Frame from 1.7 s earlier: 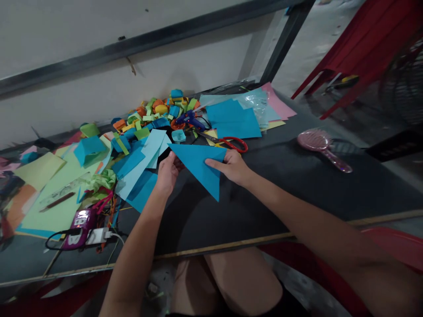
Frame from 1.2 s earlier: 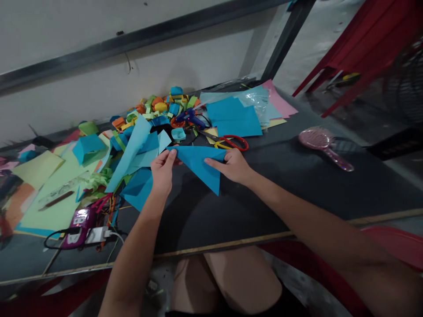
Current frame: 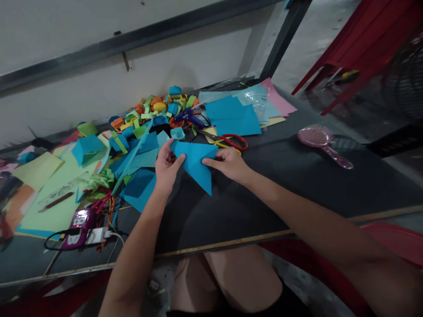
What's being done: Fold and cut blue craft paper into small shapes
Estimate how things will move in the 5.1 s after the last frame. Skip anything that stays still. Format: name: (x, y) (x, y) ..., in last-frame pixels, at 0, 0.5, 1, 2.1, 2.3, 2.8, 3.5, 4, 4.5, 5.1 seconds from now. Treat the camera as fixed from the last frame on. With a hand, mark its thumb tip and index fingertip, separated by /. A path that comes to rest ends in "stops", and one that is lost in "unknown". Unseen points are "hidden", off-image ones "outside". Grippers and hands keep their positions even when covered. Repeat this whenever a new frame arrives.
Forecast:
folded blue paper sheet: (198, 163) (203, 162) (207, 151) (187, 170) (185, 176) (194, 176) (201, 177) (204, 178) stops
left hand: (185, 155)/(174, 139) (198, 168)/(188, 163) (183, 161)/(189, 166) (177, 158)/(174, 165) (179, 160)/(174, 167) (192, 161)/(187, 172) (198, 166)/(192, 177) stops
right hand: (201, 162)/(212, 167) (205, 157)/(215, 162) (226, 131)/(237, 145) (207, 174)/(193, 180) (203, 189)/(192, 189) (198, 167)/(200, 169) (202, 162)/(202, 158) (203, 161)/(204, 167) stops

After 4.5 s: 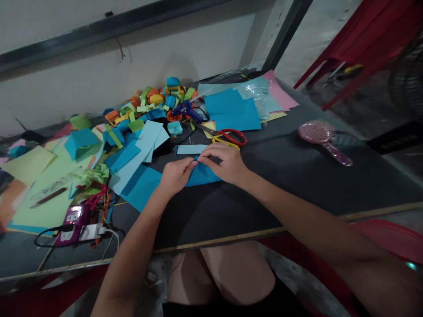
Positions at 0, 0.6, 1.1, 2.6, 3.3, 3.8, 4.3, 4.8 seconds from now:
folded blue paper sheet: (200, 174) (201, 175) (196, 170) (178, 137) (184, 141) (194, 142) (174, 141) (171, 139)
left hand: (196, 161)/(191, 172) (195, 162)/(190, 172) (187, 156)/(183, 164) (176, 147)/(177, 157) (148, 139)/(148, 143) (146, 138)/(151, 139) (172, 146)/(168, 158) (166, 145)/(163, 156)
right hand: (198, 158)/(200, 163) (198, 158)/(200, 162) (199, 178)/(207, 180) (194, 165)/(195, 170) (198, 157)/(196, 159) (203, 149)/(208, 155) (194, 172)/(196, 175) (194, 168)/(195, 167)

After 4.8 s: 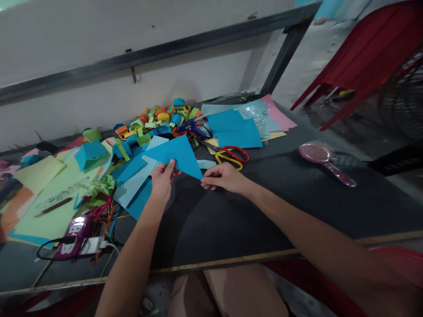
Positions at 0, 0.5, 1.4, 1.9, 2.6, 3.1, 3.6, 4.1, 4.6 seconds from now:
folded blue paper sheet: (178, 154) (196, 166) (196, 174) (194, 180) (183, 190) (182, 193) (186, 191) stops
red and yellow scissors: (223, 154) (223, 154) (223, 154) (223, 154) (223, 154) (222, 154) (216, 160) (206, 170) (210, 169)
left hand: (174, 160)/(170, 170) (192, 168)/(190, 169) (181, 162)/(182, 169) (168, 157)/(170, 160) (166, 159)/(167, 162) (167, 158)/(169, 159) (178, 162)/(171, 154) (183, 166)/(177, 159) (179, 162)/(168, 154)
right hand: (200, 183)/(201, 182) (208, 164)/(208, 165) (208, 164)/(204, 164) (205, 172)/(202, 174) (198, 188)/(200, 196) (232, 163)/(234, 157) unknown

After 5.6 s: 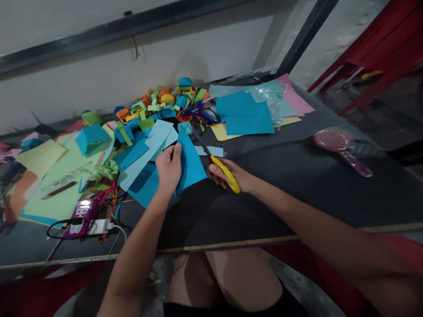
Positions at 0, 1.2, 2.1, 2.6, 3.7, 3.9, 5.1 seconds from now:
folded blue paper sheet: (189, 164) (194, 183) (196, 181) (191, 182) stops
red and yellow scissors: (212, 159) (215, 162) (211, 160) (209, 171) stops
left hand: (179, 143)/(176, 161) (182, 143)/(189, 149) (181, 143)/(186, 153) (181, 143)/(174, 162) stops
right hand: (206, 166)/(212, 173) (202, 180)/(210, 175) (205, 166)/(216, 175) (198, 179)/(217, 183) stops

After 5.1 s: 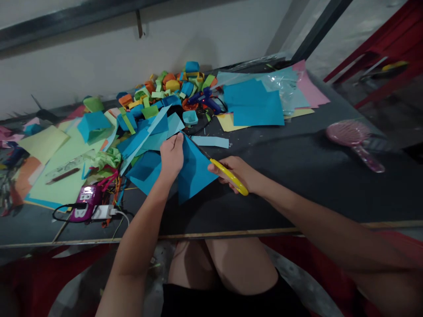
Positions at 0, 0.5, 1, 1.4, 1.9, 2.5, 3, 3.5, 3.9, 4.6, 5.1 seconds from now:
folded blue paper sheet: (194, 173) (194, 173) (197, 174) (198, 174) (195, 174) (217, 144) (189, 127) (186, 123) (185, 130) (180, 130) (197, 134)
red and yellow scissors: (213, 162) (213, 163) (214, 160) (215, 159) (215, 162) (256, 126) (236, 135) (238, 135) (232, 136) (234, 142) (239, 140)
left hand: (183, 129)/(174, 150) (184, 129)/(174, 150) (186, 130)/(176, 150) (189, 131)/(178, 151) (188, 131)/(180, 151) (210, 145)/(207, 141) (208, 142)/(203, 154) (211, 143)/(204, 151) (210, 143)/(202, 153) (210, 142)/(203, 152) (222, 148)/(215, 155)
right hand: (202, 168)/(220, 176) (202, 170)/(220, 177) (206, 167)/(224, 174) (208, 167)/(225, 173) (206, 175)/(217, 171) (231, 134)/(241, 144) (214, 148)/(221, 147) (212, 155)/(219, 147) (212, 154)/(220, 146) (217, 152)/(222, 154) (218, 152)/(224, 154)

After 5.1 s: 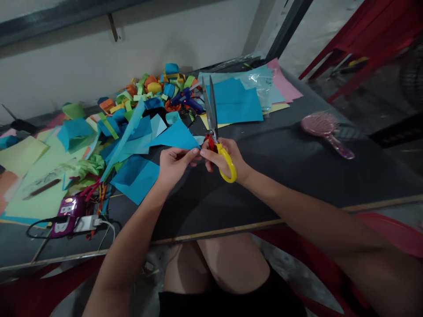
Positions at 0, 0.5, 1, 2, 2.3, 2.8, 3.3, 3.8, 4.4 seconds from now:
folded blue paper sheet: (176, 137) (152, 134) (148, 139) (140, 139) (144, 137) (143, 138) (141, 137) (139, 139) (137, 138)
red and yellow scissors: (216, 139) (205, 157) stops
left hand: (201, 148)/(197, 156) (176, 134)/(175, 147) (174, 135)/(177, 149) (171, 135)/(175, 147) (171, 134)/(175, 147) (168, 133)/(174, 146) (168, 134)/(174, 146) (166, 134)/(174, 146) (163, 134)/(171, 143)
right hand: (197, 153)/(205, 154) (191, 161)/(202, 169) (190, 164)/(207, 173) (189, 168)/(213, 173) (188, 166)/(214, 171) (190, 166)/(216, 173) (191, 166)/(217, 173) (190, 166)/(214, 175) (193, 168)/(212, 173)

